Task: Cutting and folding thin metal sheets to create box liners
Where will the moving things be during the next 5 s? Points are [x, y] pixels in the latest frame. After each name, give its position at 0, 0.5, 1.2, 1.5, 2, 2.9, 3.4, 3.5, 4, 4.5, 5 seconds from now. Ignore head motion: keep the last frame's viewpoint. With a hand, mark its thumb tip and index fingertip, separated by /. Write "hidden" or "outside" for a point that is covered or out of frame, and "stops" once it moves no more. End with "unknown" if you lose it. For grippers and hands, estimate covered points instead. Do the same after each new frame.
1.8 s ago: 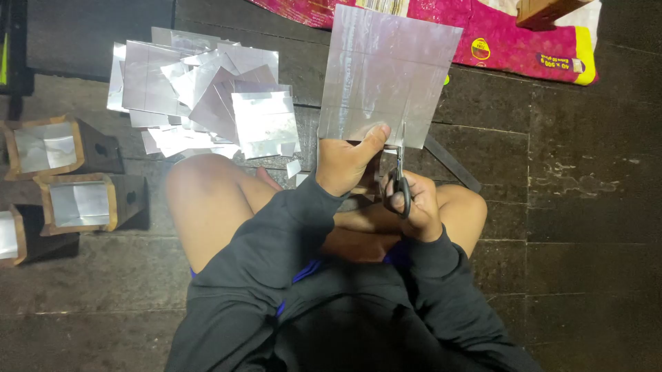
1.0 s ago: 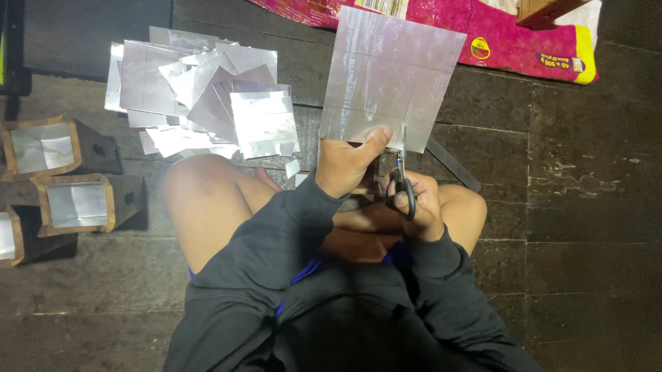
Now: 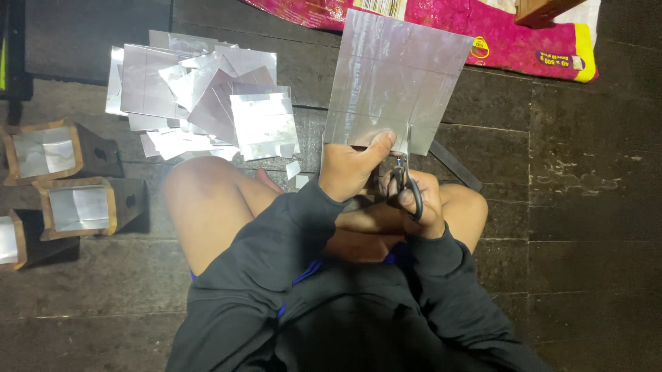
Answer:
thin metal sheet with marked lines: [394, 84] [395, 87] [399, 85] [409, 84] [415, 71] [421, 81] [418, 78] [416, 78] [423, 82] stops
left hand: [395, 143]/[388, 137] [394, 142]/[386, 134] [402, 151]/[394, 130] [395, 149]/[393, 156] [387, 121]/[381, 113] [391, 130]/[385, 128] [390, 129]/[383, 128] [388, 129]/[382, 127] [391, 132]/[385, 130] [397, 135]/[388, 133] [398, 133]/[391, 129]
right hand: [404, 194]/[396, 202] [401, 196]/[397, 206] [392, 199]/[392, 208] [411, 205]/[385, 207] [400, 208]/[390, 209] [397, 202]/[385, 199] [394, 202]/[393, 210] [395, 202]/[396, 212] [401, 194]/[397, 206] stops

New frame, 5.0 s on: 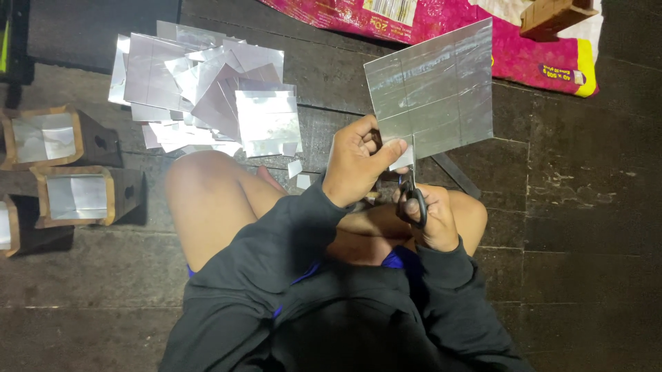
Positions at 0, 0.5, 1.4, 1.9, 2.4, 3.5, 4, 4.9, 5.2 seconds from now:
thin metal sheet with marked lines: [434, 93] [437, 99] [432, 119] [427, 107] [381, 83] [397, 92] stops
black-handled scissors: [412, 186] [407, 184] [488, 173] [473, 166] [410, 190] [406, 179] stops
left hand: [407, 141]/[400, 136] [399, 132]/[393, 138] [380, 147]/[384, 121] [412, 155]/[407, 158] [388, 122]/[382, 125] [400, 138]/[394, 141] [404, 134]/[397, 135] [408, 138]/[401, 143] [406, 140]/[398, 140]
right hand: [405, 202]/[404, 216] [398, 202]/[396, 210] [440, 169]/[470, 167] [428, 159]/[454, 158] [402, 210]/[391, 212] [399, 195]/[394, 206] [397, 199]/[393, 209] [398, 193]/[393, 200] [399, 196]/[396, 200]

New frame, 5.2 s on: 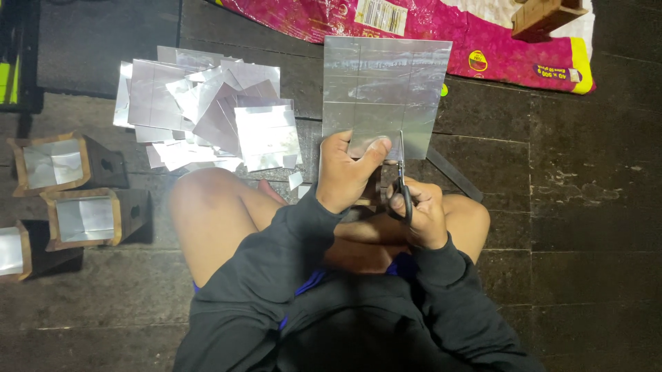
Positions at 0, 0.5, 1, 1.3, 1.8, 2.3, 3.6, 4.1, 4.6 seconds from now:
thin metal sheet with marked lines: [383, 98] [391, 95] [397, 91] [411, 104] [400, 102] [414, 90] [412, 87] [418, 88] [417, 86]
black-handled scissors: [401, 181] [398, 188] [399, 180] [390, 188] [383, 189] [392, 185] [397, 181] stops
left hand: [392, 143]/[384, 144] [391, 146]/[377, 146] [381, 140]/[359, 107] [353, 118]/[364, 118] [365, 124]/[358, 100] [381, 134]/[372, 107] [381, 132]/[373, 115] [388, 136]/[379, 119] [387, 137]/[377, 119]
right hand: [391, 199]/[389, 204] [398, 212]/[384, 217] [387, 199]/[382, 198] [381, 204]/[377, 210] [376, 204]/[376, 216] [390, 194]/[384, 208] [387, 197]/[390, 210] [395, 192]/[392, 202] [394, 190]/[393, 199]

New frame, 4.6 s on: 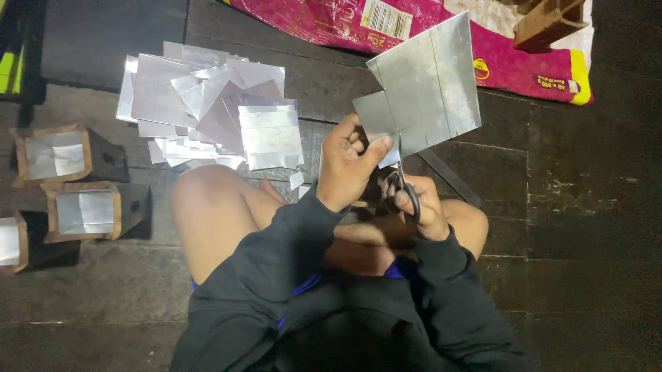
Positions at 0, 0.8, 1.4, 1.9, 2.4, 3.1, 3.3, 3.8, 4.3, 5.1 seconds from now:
thin metal sheet with marked lines: [422, 91] [412, 86] [423, 119] [419, 128] [416, 119] [394, 98] [377, 86] [392, 99] stops
black-handled scissors: [401, 180] [396, 179] [479, 154] [463, 172] [466, 157] [427, 175] [403, 193] [397, 183] stops
small metal corner offcut: [389, 154] [383, 153] [373, 162] [366, 169] [359, 155] [350, 134] [343, 127] hidden hidden hidden
left hand: [390, 140]/[381, 123] [385, 133]/[381, 133] [388, 156]/[389, 125] [374, 167]/[381, 128] [391, 140]/[367, 93] [373, 123]/[371, 130] [358, 116]/[357, 121] [385, 141]/[368, 130] stops
right hand: [397, 193]/[395, 202] [386, 196]/[387, 204] [437, 157]/[455, 160] [430, 165]/[456, 168] [420, 162]/[429, 146] [394, 182]/[401, 187] [391, 208]/[388, 215] [392, 198]/[384, 203] [392, 200]/[380, 204] [390, 199]/[388, 212]

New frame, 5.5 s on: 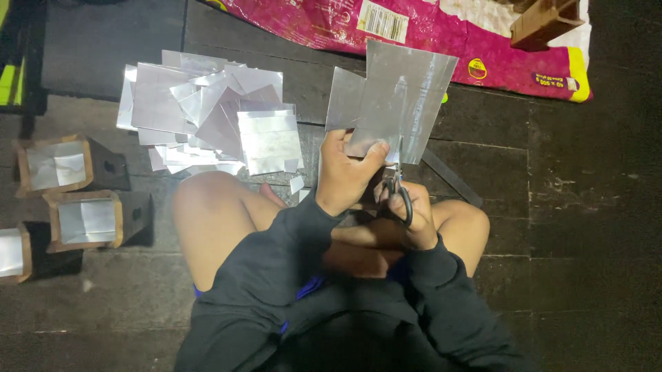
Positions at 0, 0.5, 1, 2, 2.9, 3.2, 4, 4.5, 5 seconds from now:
thin metal sheet with marked lines: [394, 103] [396, 104] [399, 105] [402, 96] [418, 107] [416, 99] [414, 97] [420, 99] [420, 101]
left hand: [383, 148]/[372, 141] [383, 148]/[368, 141] [386, 150]/[371, 141] [399, 164]/[374, 136] [385, 142]/[376, 122] [377, 136]/[365, 134] [382, 139]/[368, 141] [381, 142]/[369, 145] [385, 144]/[370, 146]
right hand: [392, 197]/[384, 206] [394, 194]/[388, 205] [393, 200]/[386, 212] [392, 204]/[387, 215] [390, 209]/[386, 217] [393, 206]/[386, 214] [389, 204]/[389, 217] [389, 202]/[393, 217] [392, 199]/[395, 214]

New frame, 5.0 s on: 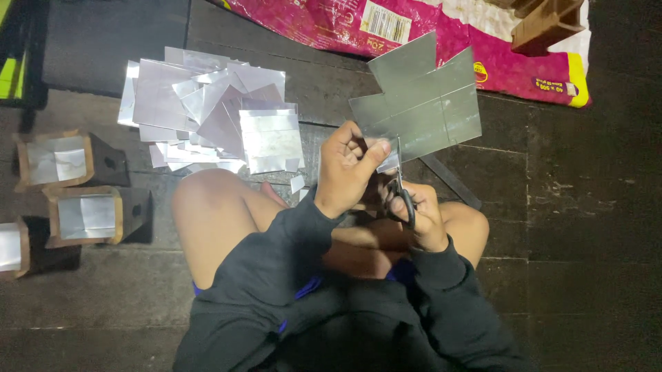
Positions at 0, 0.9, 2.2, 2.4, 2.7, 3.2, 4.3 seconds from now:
thin metal sheet with marked lines: [420, 102] [424, 103] [387, 104] [383, 100] [382, 99] [375, 102] [375, 99]
small metal corner offcut: [387, 157] [390, 159] [354, 144] [352, 143] stops
left hand: [385, 144]/[371, 146] [391, 145]/[381, 145] [381, 144]/[344, 107] [376, 143]/[330, 100] [379, 145]/[320, 85] [379, 144]/[317, 93] [376, 143]/[315, 91]

